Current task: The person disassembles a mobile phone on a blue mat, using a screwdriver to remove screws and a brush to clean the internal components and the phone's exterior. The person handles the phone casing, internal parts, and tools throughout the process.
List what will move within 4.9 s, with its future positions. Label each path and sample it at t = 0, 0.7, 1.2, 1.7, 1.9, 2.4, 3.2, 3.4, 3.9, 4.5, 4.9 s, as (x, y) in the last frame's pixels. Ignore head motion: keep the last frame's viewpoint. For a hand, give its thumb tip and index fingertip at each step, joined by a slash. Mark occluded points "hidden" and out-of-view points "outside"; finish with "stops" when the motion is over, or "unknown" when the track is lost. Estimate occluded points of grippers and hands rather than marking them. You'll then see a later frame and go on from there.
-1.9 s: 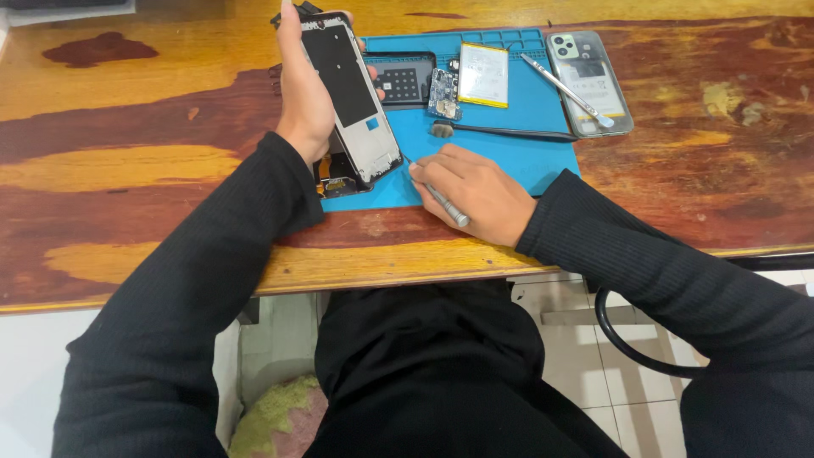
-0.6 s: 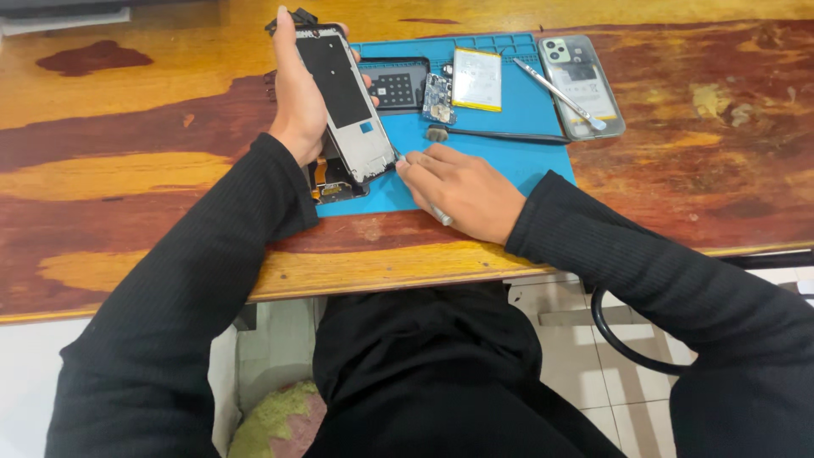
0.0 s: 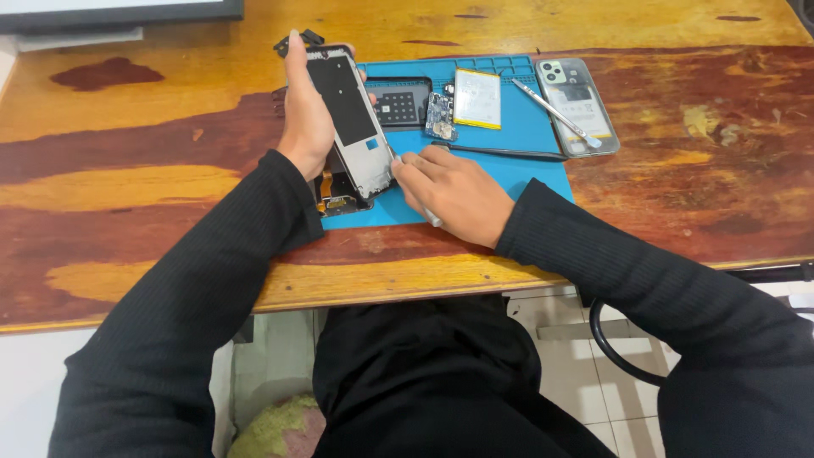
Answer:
gray and black phone midframe: (350, 120) (355, 117) (354, 118) (355, 117) (355, 120) (354, 121) (352, 122) (351, 122) (365, 124) (377, 141) (381, 146)
silver precision screwdriver: (417, 198) (426, 201) (424, 201) (427, 199) (427, 201) (424, 202) (414, 183) (410, 178) (436, 163) (447, 136) (448, 140)
left hand: (290, 39)/(354, 57) (295, 36)/(355, 54) (297, 36)/(357, 53) (298, 39)/(356, 57) (297, 38)/(355, 54) (297, 40)/(356, 58) (296, 42)/(357, 61) (293, 41)/(355, 60) (308, 45)/(365, 51) (331, 56)/(393, 68) (341, 64)/(397, 73)
right hand: (409, 191)/(397, 166) (417, 199)/(411, 175) (412, 196)/(408, 174) (414, 197)/(410, 173) (412, 193)/(410, 171) (409, 194)/(407, 173) (402, 178)/(397, 157) (397, 171)/(396, 153) (416, 158)/(418, 138) (425, 132)/(413, 97) (425, 128)/(414, 103)

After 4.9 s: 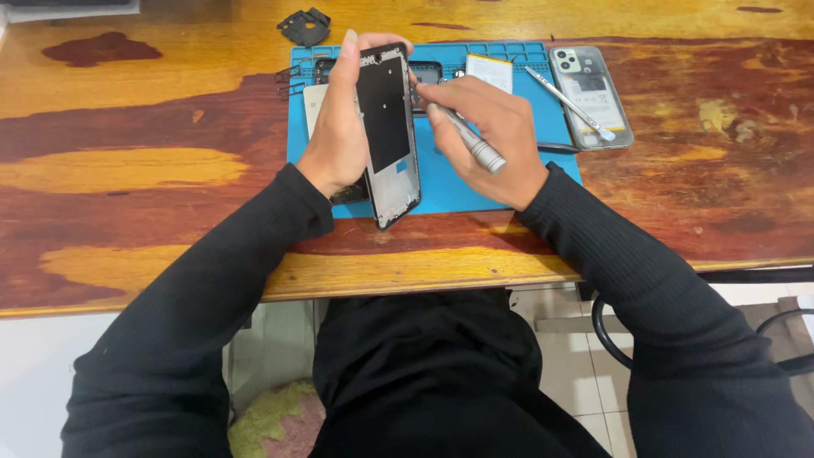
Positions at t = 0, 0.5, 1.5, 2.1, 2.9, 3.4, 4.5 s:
gray and black phone midframe: (387, 132) (396, 132) (396, 133) (404, 134) (388, 134) stops
silver precision screwdriver: (459, 127) (473, 145) (467, 164) (460, 187) (472, 120) (477, 135) (466, 141)
left hand: (345, 43)/(406, 53) (360, 65)/(405, 55) (355, 59)/(402, 56) (366, 63)/(410, 59) (340, 50)/(403, 52) (343, 53)/(408, 58) (343, 61)/(407, 53)
right hand: (435, 114)/(423, 86) (446, 132)/(438, 114) (439, 147)/(440, 132) (438, 176)/(436, 158) (445, 142)/(447, 85) (449, 132)/(445, 94) (440, 132)/(434, 98)

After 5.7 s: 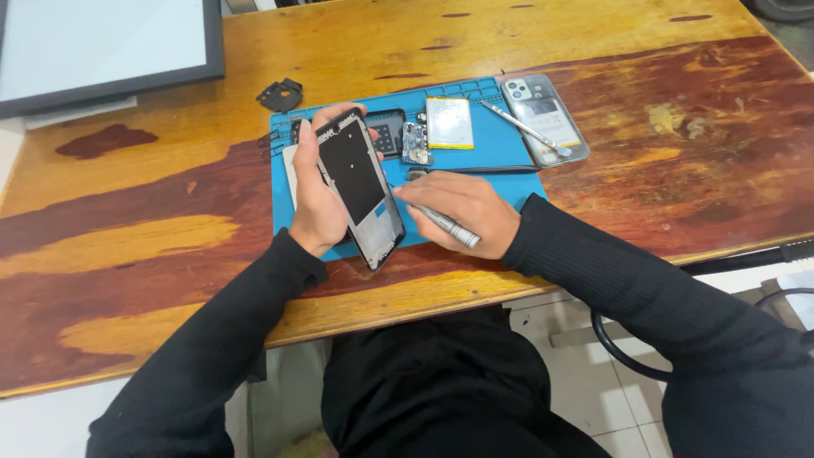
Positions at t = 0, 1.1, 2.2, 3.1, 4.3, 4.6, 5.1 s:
silver precision screwdriver: (436, 218) (426, 229) (421, 207) (445, 200) (440, 211) (439, 215) (445, 220)
left hand: (304, 123)/(360, 112) (292, 120)/(350, 114) (303, 124)/(361, 117) (299, 124)/(360, 117) (284, 122)/(348, 119) stops
right hand: (416, 216)/(402, 193) (409, 225)/(395, 199) (404, 197)/(389, 156) (416, 199)/(417, 190) (421, 213)/(409, 205) (419, 213)/(407, 209) (425, 217)/(413, 217)

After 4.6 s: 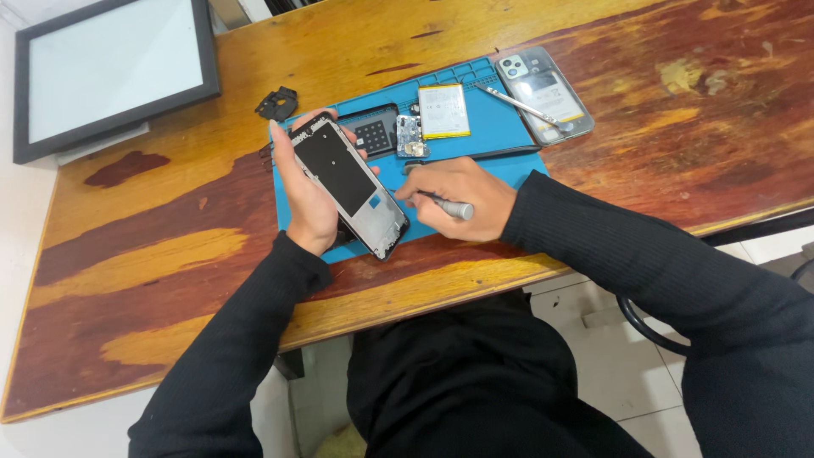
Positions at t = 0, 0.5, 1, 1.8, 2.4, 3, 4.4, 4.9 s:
gray and black phone midframe: (348, 183) (347, 182) (349, 182) (350, 188) (367, 218) (377, 222) (354, 196) (357, 196)
silver precision screwdriver: (438, 202) (444, 207) (449, 209) (458, 201) (406, 205) (408, 197) (413, 254) (414, 262)
left hand: (272, 126)/(336, 113) (271, 126)/(335, 114) (273, 127)/(336, 115) (271, 133)/(340, 117) (313, 138)/(392, 139) (327, 150)/(389, 145) (287, 138)/(368, 136) (291, 138)/(372, 137)
right hand: (416, 202)/(405, 200) (422, 206)/(412, 207) (430, 208)/(420, 214) (431, 204)/(427, 211) (393, 209)/(375, 179) (390, 204)/(375, 170) (393, 269)/(366, 257) (394, 280)/(370, 271)

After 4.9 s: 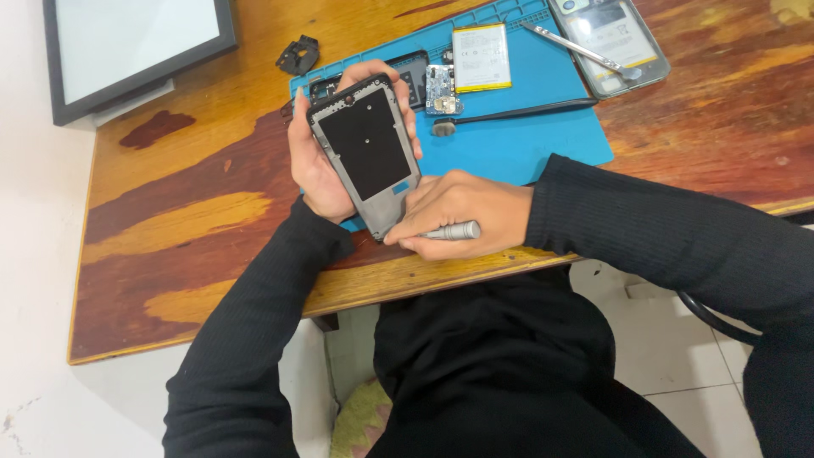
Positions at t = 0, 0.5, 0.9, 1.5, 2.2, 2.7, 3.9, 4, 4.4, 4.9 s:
gray and black phone midframe: (370, 158) (370, 155) (371, 156) (371, 170) (373, 171) (372, 171) (364, 149) (365, 149) (363, 146) (388, 161)
silver precision screwdriver: (436, 233) (431, 235) (450, 218) (449, 133) (446, 133) (451, 133) (475, 92) (474, 93) (468, 110) (467, 126)
left hand: (289, 91)/(387, 85) (289, 91)/(388, 84) (288, 90)/(390, 85) (290, 82)/(393, 75) (295, 85)/(394, 77) (291, 86)/(394, 77) (294, 107)/(375, 76) (297, 106)/(377, 74) (295, 103)/(375, 74) (334, 150)/(401, 91)
right hand: (413, 253)/(387, 242) (414, 255)/(393, 246) (433, 240)/(415, 232) (427, 134)/(400, 100) (422, 132)/(397, 98) (425, 132)/(397, 97) (446, 84)/(432, 74) (444, 88)/(433, 77) (439, 100)/(424, 85) (440, 119)/(425, 96)

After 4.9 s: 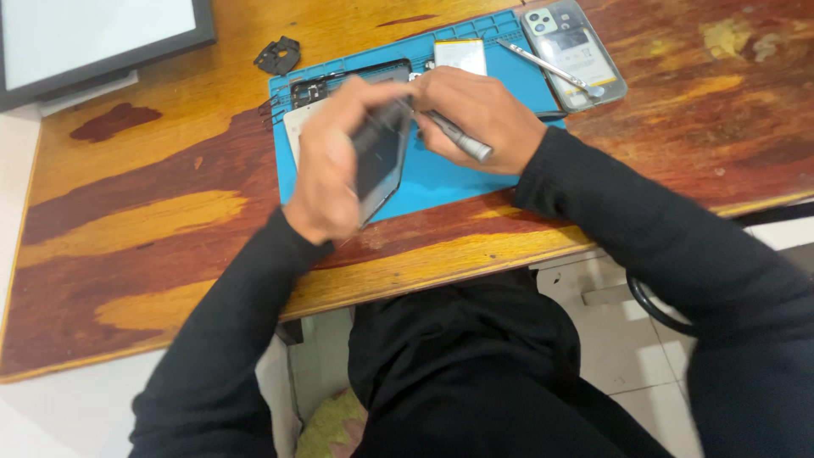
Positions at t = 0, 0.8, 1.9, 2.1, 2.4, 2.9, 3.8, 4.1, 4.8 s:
gray and black phone midframe: (380, 155) (351, 146) (360, 140) (353, 138) (352, 137) (351, 135) (353, 134) (355, 133) (364, 141)
silver precision screwdriver: (448, 130) (428, 118) (435, 129) (429, 126) (414, 123) (413, 133) (412, 150) (409, 152) (424, 126)
left hand: (334, 138)/(391, 91) (298, 100)/(360, 67) (306, 91)/(362, 61) (295, 80)/(352, 59) (292, 79)/(353, 58) (284, 75)/(347, 57) (280, 73)/(344, 58) (277, 71)/(344, 60) (277, 70)/(357, 60)
right hand: (422, 122)/(410, 99) (411, 113)/(398, 92) (414, 121)/(403, 96) (408, 116)/(399, 90) (395, 122)/(385, 97) (395, 128)/(383, 104) (395, 138)/(379, 115) (389, 138)/(377, 110) (397, 117)/(392, 82)

